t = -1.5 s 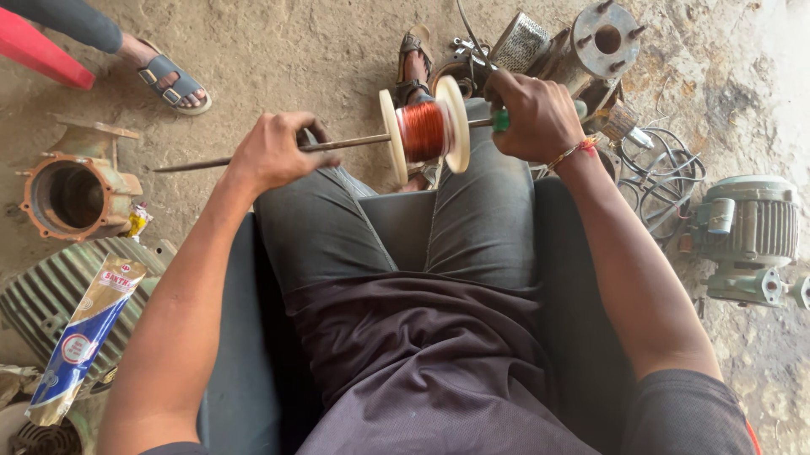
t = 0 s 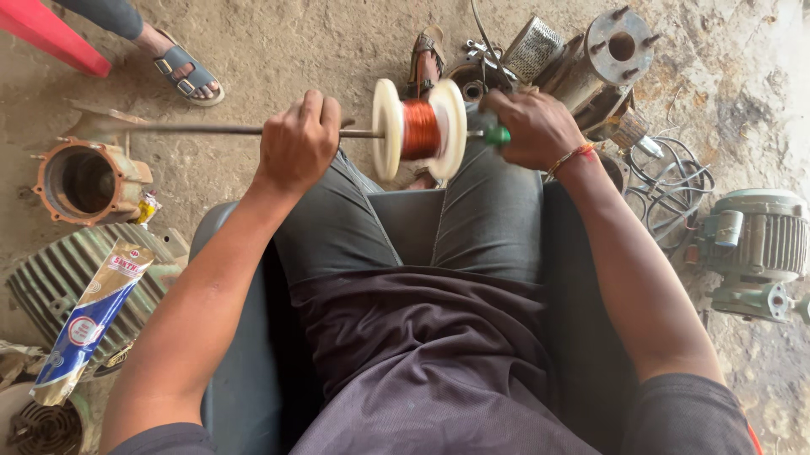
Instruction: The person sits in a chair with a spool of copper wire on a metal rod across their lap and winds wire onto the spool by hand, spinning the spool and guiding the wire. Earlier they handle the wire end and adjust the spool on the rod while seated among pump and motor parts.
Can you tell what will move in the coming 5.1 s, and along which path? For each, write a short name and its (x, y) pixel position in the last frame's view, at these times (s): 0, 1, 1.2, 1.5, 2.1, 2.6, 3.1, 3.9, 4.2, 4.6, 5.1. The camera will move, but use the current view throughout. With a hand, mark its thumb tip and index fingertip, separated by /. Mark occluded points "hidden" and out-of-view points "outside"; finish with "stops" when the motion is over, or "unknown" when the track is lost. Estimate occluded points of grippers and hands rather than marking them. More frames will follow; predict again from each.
white spool of copper wire: (419, 130) (434, 130) (430, 122) (403, 128) (417, 144) (431, 136) (433, 132) (405, 141) (402, 101) (404, 91) (415, 126)
long green-handled screwdriver: (354, 133) (342, 130) (417, 132) (332, 129) (322, 137) (409, 140) (365, 132) (405, 146) (366, 107) (367, 100) (385, 131)
left hand: (338, 111)/(324, 123) (328, 115)/(316, 130) (349, 164)/(326, 161) (336, 127)/(330, 132) (328, 135)/(327, 132) (329, 165)/(302, 164) (303, 129)/(299, 131) (314, 155)/(309, 146) (281, 109)/(283, 110) (303, 115)/(296, 109) (319, 144)/(320, 134)
right hand: (499, 146)/(494, 119) (489, 138)/(495, 116) (502, 101)/(512, 97) (486, 138)/(496, 130) (488, 146)/(484, 130) (528, 104)/(521, 103) (510, 135)/(514, 124) (518, 128)/(515, 117) (521, 112)/(526, 97) (517, 116)/(518, 105) (514, 125)/(510, 119)

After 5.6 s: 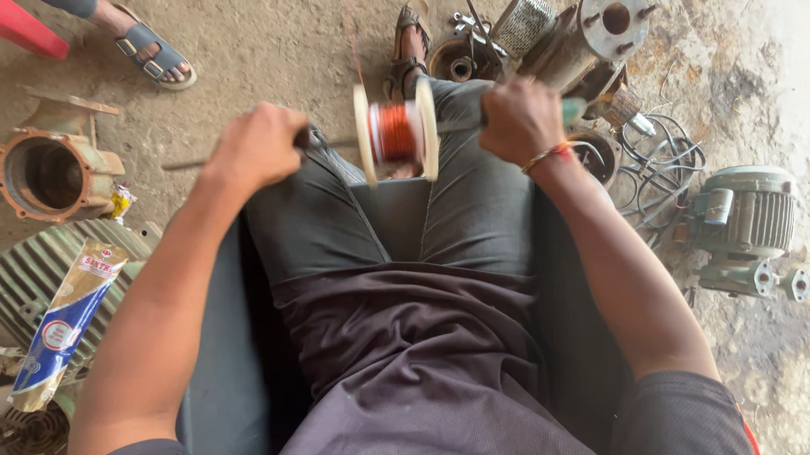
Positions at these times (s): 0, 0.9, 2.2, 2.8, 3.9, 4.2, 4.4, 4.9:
white spool of copper wire: (395, 131) (392, 148) (400, 135) (403, 147) stops
long green-handled screwdriver: (375, 136) (357, 150) (362, 144) (364, 152) (365, 157) (366, 156) (361, 156) (366, 152)
left hand: (295, 149)/(297, 141) (317, 144)/(321, 134) (320, 145)/(327, 148) (329, 158)/(329, 151) (334, 155)/(342, 154) (338, 149)/(342, 149) (335, 161)/(338, 159) (328, 147)/(336, 150)
right hand: (497, 123)/(495, 115) (453, 141)/(453, 131) (465, 134)/(449, 130) (470, 144)/(454, 130) (466, 155)/(459, 143) (469, 150)/(458, 140) (462, 153)/(451, 143) (472, 145)/(453, 129)

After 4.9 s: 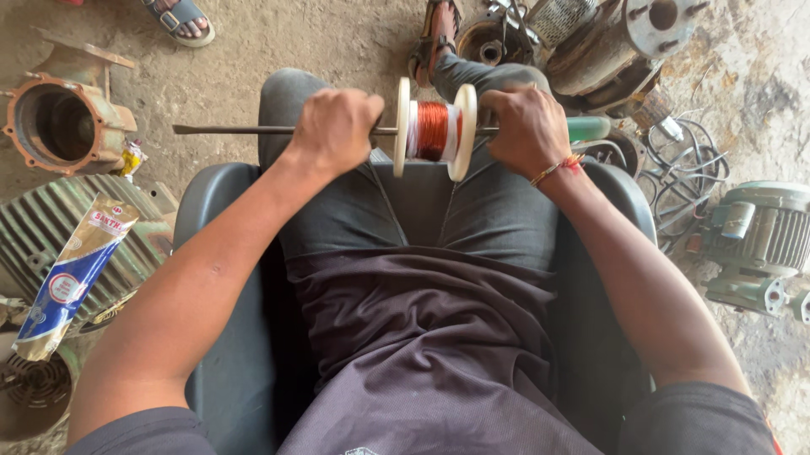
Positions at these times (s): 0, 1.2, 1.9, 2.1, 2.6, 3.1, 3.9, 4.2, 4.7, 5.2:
long green-handled screwdriver: (391, 130) (382, 123) (384, 134) (382, 128) (377, 125) (381, 131) (377, 138) (379, 147) (382, 122) (382, 135)
left hand: (351, 122)/(360, 125) (364, 137)/(364, 120) (352, 128)/(356, 123) (354, 134)/(359, 129) (343, 120)/(347, 116) (359, 142)/(353, 126) (357, 138)/(357, 127) (356, 137)/(360, 122) (353, 122)/(356, 121) (342, 127)/(350, 122)
right hand: (501, 133)/(483, 114) (486, 133)/(486, 106) (483, 144)/(477, 117) (488, 138)/(473, 118) (497, 130)/(483, 110) (489, 135)/(477, 117) (484, 140)/(474, 117) (488, 142)/(480, 112) (479, 137)/(477, 122) (494, 134)/(480, 120)

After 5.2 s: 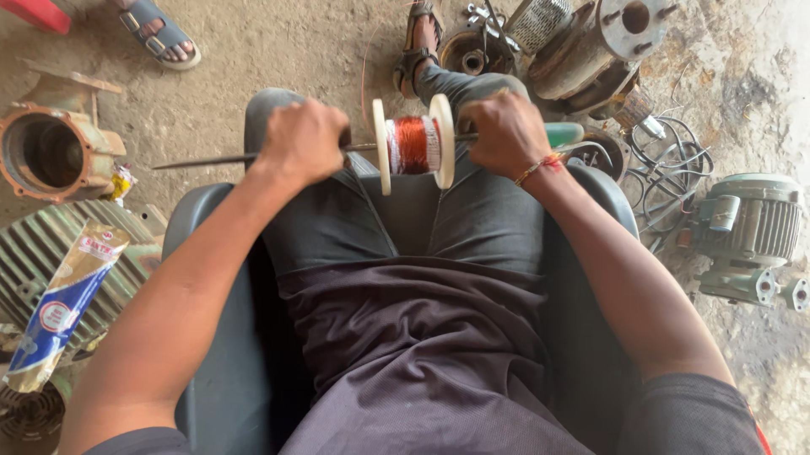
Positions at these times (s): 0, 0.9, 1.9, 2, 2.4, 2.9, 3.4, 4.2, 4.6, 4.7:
white spool of copper wire: (413, 144) (412, 150) (406, 146) (409, 156) (405, 153) (405, 164) (401, 149) (403, 143) (397, 139) (396, 136)
long green-handled screwdriver: (368, 148) (382, 157) (370, 151) (372, 159) (368, 156) (371, 166) (365, 157) (369, 149) (368, 145) (367, 141)
left hand: (328, 142)/(336, 137) (346, 158)/(354, 145) (349, 157)/(347, 147) (343, 149)/(346, 144) (342, 151)/(347, 144) (361, 159)/(361, 145) (353, 162)/(360, 148) (350, 148)/(353, 145) stops
right hand: (478, 141)/(464, 129) (473, 150)/(465, 130) (466, 151)/(452, 134) (468, 149)/(458, 133) (468, 145)/(458, 131) (459, 148)/(446, 133) (433, 136)/(432, 98) (407, 93)/(416, 101) (415, 96)/(422, 94) (418, 104)/(423, 87)

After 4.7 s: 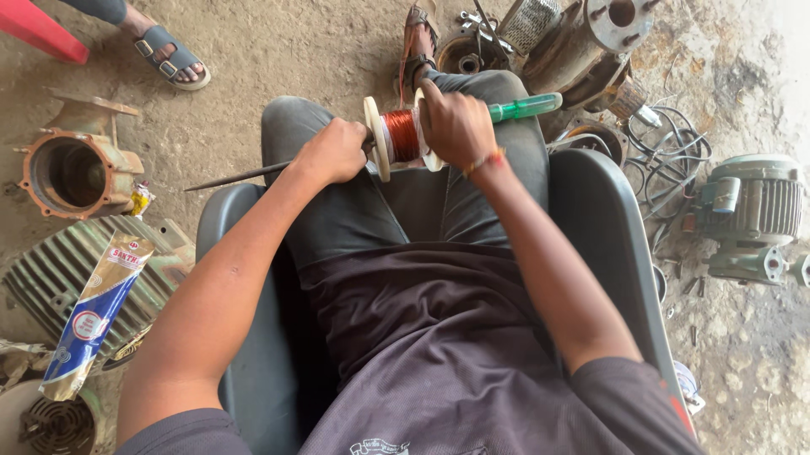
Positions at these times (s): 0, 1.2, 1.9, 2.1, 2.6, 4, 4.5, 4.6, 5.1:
white spool of copper wire: (401, 135) (412, 119) (421, 129) (418, 132) stops
long green-handled screwdriver: (373, 143) (374, 131) (389, 137) (387, 141) (381, 145) stops
left hand: (357, 149)/(360, 145) (402, 163)/(368, 71) (410, 128)/(368, 96) (401, 135)/(375, 133) (393, 145)/(369, 157) (396, 137)/(373, 157) (393, 157)/(372, 142) (381, 170)/(366, 142) (359, 158)/(356, 148)
right hand: (421, 104)/(424, 87) (439, 116)/(444, 73) (465, 90)/(469, 104) (460, 99)/(470, 117) (452, 111)/(461, 122) (451, 115)/(466, 124) (468, 100)/(481, 131) (468, 103)/(476, 123) (475, 130)/(470, 124)

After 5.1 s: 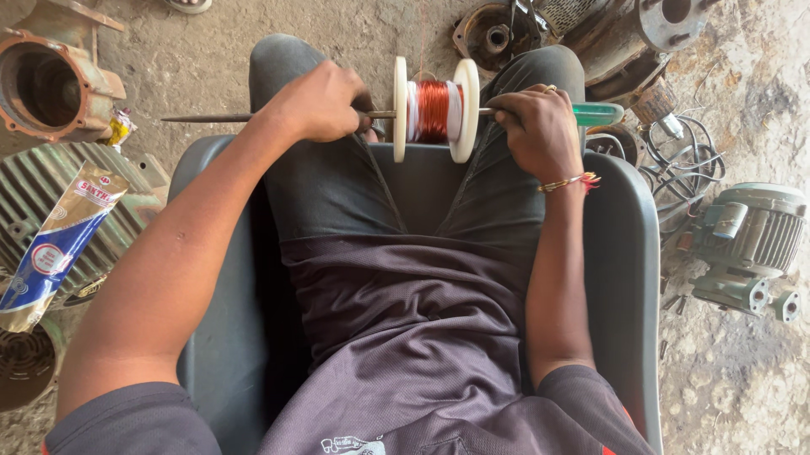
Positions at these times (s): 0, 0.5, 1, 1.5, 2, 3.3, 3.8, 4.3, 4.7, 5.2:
white spool of copper wire: (434, 110) (432, 122) (431, 111) (427, 116) (424, 104) (429, 121) (420, 124) (422, 119) (421, 121) (414, 118)
long green-handled screwdriver: (391, 114) (393, 127) (392, 112) (394, 117) (399, 108) (411, 121) (407, 124) (415, 117) (405, 120) (407, 119)
left hand: (364, 124)/(363, 112) (366, 127)/(351, 111) (374, 132)/(346, 105) (363, 124)/(356, 101) (370, 133)/(351, 111) (365, 125)/(356, 113) (357, 113)/(360, 100) (356, 93)/(358, 87) (359, 121)/(349, 108) (343, 119)/(344, 108)
right hand: (497, 114)/(492, 105) (489, 125)/(486, 119) (490, 120)/(494, 105) (485, 130)/(499, 99) (484, 127)/(488, 96) (488, 122)/(494, 102) (491, 122)/(492, 103) (513, 85)/(512, 86) (485, 94)/(488, 101) (476, 97)/(483, 108)

